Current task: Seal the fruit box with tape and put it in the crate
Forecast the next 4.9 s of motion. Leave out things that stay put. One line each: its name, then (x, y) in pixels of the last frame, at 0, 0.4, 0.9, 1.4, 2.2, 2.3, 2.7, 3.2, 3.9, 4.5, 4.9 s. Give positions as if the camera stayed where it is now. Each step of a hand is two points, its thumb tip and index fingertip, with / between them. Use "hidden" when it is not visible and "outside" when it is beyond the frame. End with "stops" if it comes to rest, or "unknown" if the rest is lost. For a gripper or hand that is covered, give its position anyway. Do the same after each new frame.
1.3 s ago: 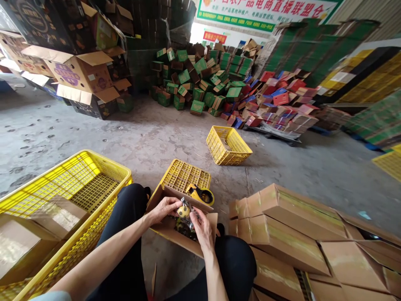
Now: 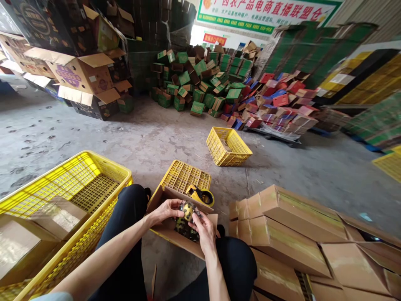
plastic-wrapped yellow spotted fruit: (188, 212) (187, 212) (187, 214) (189, 213) (186, 216) (185, 215) (183, 209) (180, 212) stops
left hand: (184, 215)/(187, 206) (184, 216)/(187, 209) (184, 207)/(184, 210) (184, 212)/(186, 207) (180, 215)/(184, 210) (180, 214)/(184, 209) (180, 212)/(183, 207) (178, 202)/(182, 202) (176, 217)/(182, 200) (179, 214)/(182, 208) (178, 217)/(180, 209)
right hand: (194, 213)/(193, 208) (193, 212)/(193, 206) (190, 217)/(196, 201) (195, 213)/(194, 208) (193, 216)/(193, 211) (192, 215)/(192, 211) (190, 209)/(190, 203) (188, 216)/(186, 210) stops

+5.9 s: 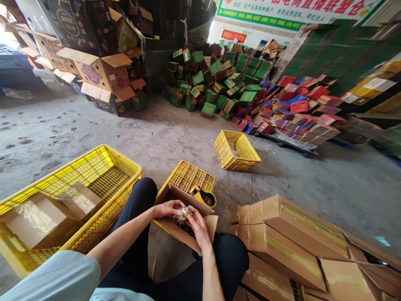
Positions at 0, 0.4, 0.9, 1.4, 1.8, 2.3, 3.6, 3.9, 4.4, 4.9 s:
right hand: (189, 214)/(188, 206) (189, 214)/(188, 209) (194, 212)/(193, 208) (190, 214)/(190, 207) (193, 217)/(188, 216) unknown

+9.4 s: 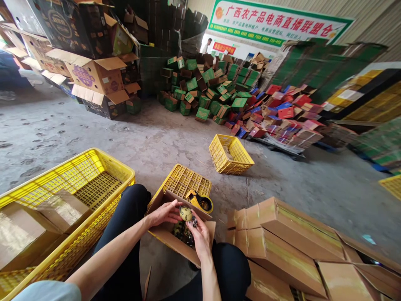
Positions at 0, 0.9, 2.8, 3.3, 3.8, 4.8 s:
left hand: (177, 201)/(184, 203) (180, 216)/(184, 200) (182, 221)/(185, 217) (182, 222)/(185, 214) (179, 208)/(181, 207) (179, 204)/(178, 208)
right hand: (189, 220)/(191, 209) (190, 218)/(190, 211) (195, 217)/(192, 217) (194, 216)/(195, 209) (196, 216)/(195, 211) (198, 216)/(197, 213)

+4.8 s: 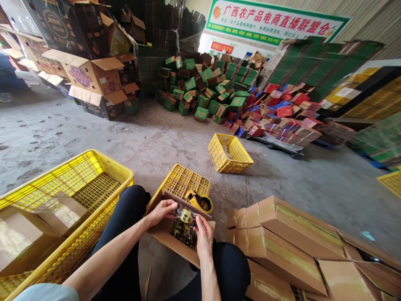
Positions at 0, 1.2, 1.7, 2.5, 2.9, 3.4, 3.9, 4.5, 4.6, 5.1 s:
left hand: (177, 204)/(177, 209) (179, 217)/(183, 202) (179, 208)/(180, 213) (176, 204)/(177, 209) (178, 215)/(178, 210) (179, 216)/(183, 207) (179, 216)/(182, 211) (178, 206)/(183, 209) (178, 207)/(181, 209) (178, 220)/(183, 201)
right hand: (198, 216)/(196, 214) (193, 218)/(192, 215) (193, 217)/(193, 215) (189, 222)/(188, 224) (197, 216)/(195, 213) (192, 219)/(191, 215) (189, 219)/(189, 211) (188, 221)/(186, 216) (186, 223)/(186, 216) (190, 218)/(189, 214)

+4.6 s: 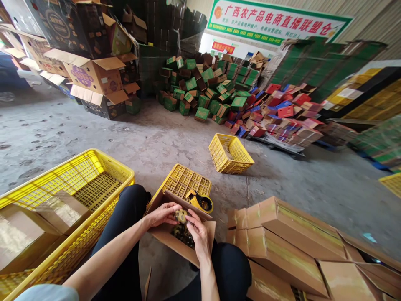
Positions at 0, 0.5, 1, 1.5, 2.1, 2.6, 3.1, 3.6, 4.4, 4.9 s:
left hand: (179, 207)/(181, 209) (179, 219)/(184, 201) (180, 219)/(184, 210) (179, 223)/(185, 211) (180, 216)/(183, 211) (180, 220)/(183, 211) (181, 223)/(188, 214) (180, 225)/(184, 214) (179, 213)/(184, 205) (179, 217)/(183, 203)

